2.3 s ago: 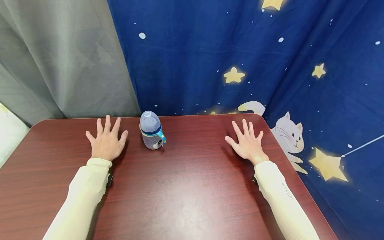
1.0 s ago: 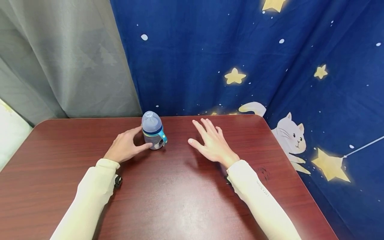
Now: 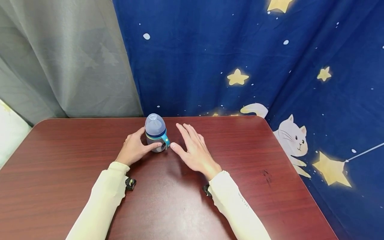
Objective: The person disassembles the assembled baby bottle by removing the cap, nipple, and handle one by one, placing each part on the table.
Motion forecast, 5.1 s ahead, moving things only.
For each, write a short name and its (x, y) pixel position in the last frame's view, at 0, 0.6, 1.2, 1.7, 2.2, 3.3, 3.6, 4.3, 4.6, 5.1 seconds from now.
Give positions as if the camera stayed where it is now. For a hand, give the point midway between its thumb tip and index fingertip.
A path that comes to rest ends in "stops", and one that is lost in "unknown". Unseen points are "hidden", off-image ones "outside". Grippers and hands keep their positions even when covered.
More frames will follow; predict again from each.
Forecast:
clear baby bottle body: (155, 143) (164, 148) (164, 148) (163, 149) (163, 149) (155, 144) stops
translucent dome cap: (155, 124) (167, 129) (175, 139) (177, 142) (180, 137) (190, 142) (184, 151) (182, 157) stops
blue nipple collar with straw: (155, 132) (166, 137) (171, 144) (173, 147) (173, 145) (167, 136) stops
teal and yellow handle ring: (164, 139) (170, 144) (169, 150) (169, 151) (168, 150) (163, 145) stops
left hand: (153, 136) (163, 141) (168, 149) (169, 151) (169, 150) (159, 144) (158, 142) (158, 142) (158, 142) (160, 145)
right hand: (171, 134) (171, 134) (171, 138) (173, 142) (176, 137) (186, 141) (180, 152) (178, 156) (178, 156) (174, 141)

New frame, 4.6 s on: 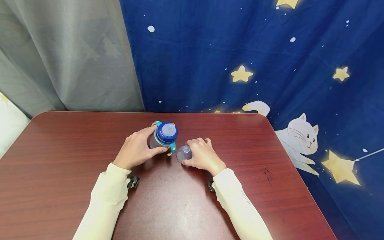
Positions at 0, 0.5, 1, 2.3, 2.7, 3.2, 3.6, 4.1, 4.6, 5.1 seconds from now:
clear baby bottle body: (155, 141) (157, 141) (164, 145) stops
blue nipple collar with straw: (167, 132) (170, 133) (178, 139) (179, 140) (178, 140) (178, 139) stops
left hand: (161, 140) (162, 142) (169, 146) stops
right hand: (180, 153) (177, 139) (174, 140) (174, 140) (173, 140) (175, 134) (175, 139) stops

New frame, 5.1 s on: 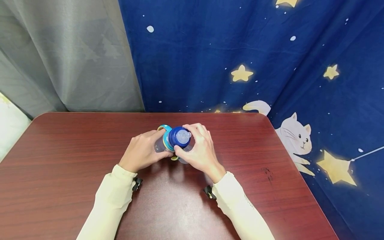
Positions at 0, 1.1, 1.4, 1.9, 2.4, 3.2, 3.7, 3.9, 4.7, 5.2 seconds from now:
blue nipple collar with straw: (180, 137) (191, 128) (194, 127) (191, 130) (189, 146) (187, 159) (192, 163) (191, 166) (192, 170) (194, 171)
left hand: (167, 144) (166, 145) (167, 146) (164, 144) (161, 142) stops
right hand: (176, 137) (187, 128) (192, 126) (189, 130) (185, 147) (182, 160) (190, 167) (190, 169) (193, 172) (192, 173)

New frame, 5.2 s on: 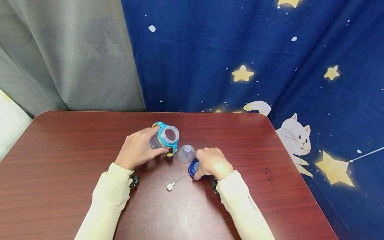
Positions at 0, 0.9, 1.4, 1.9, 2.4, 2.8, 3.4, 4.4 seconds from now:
teal and yellow handle ring: (165, 139) (170, 140) (172, 140) (175, 137) (182, 132) (193, 126) (204, 123) (203, 128)
right hand: (193, 172) (171, 141) (171, 142) (173, 140) (179, 135) (190, 129) (201, 125) (201, 129)

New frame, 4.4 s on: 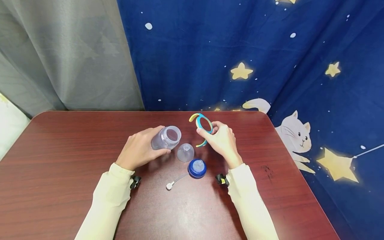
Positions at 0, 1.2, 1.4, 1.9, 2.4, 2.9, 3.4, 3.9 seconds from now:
teal and yellow handle ring: (202, 127) (201, 137) (201, 140) (201, 140) (200, 140) (199, 140) (197, 132) (197, 132)
right hand: (200, 128) (199, 137) (199, 141) (200, 141) (201, 142) (203, 135) (177, 136) (171, 138)

